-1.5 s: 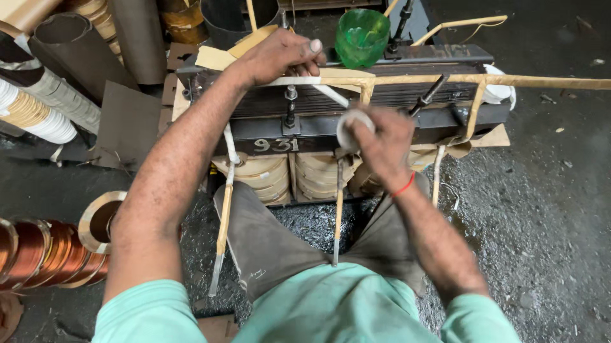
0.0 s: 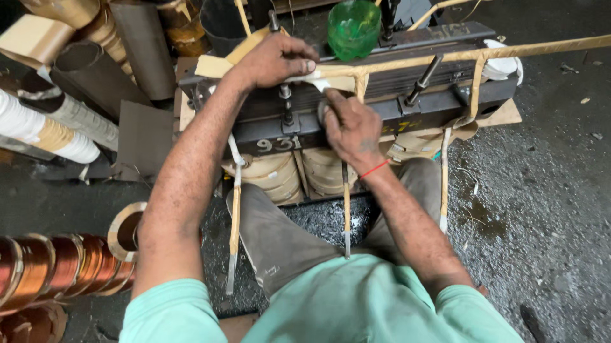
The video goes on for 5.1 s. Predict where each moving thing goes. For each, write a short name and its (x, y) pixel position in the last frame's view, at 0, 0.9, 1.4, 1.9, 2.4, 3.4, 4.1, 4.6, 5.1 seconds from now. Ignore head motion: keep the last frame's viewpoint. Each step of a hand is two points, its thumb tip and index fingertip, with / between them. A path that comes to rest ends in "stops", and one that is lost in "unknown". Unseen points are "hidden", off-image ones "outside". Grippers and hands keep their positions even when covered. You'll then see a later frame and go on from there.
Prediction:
roll of white cloth tape: (327, 112) (326, 94) (325, 85) (347, 120) (336, 29) (332, 92) (366, 90) (349, 78) (335, 68)
left hand: (312, 70)/(315, 64) (331, 74)/(327, 26) (323, 63)/(325, 72) (317, 56)/(324, 64) (314, 67)/(327, 14) (319, 88)/(320, 90) (325, 79)/(337, 68) (337, 85)/(332, 36) (328, 92)/(337, 62)
right hand: (329, 110)/(336, 83) (314, 44)/(331, 27) (326, 110)/(350, 73) (339, 116)/(346, 88) (328, 33)/(342, 11) (319, 100)/(361, 57) (359, 78)/(364, 66) (333, 61)/(345, 38) (350, 78)/(369, 53)

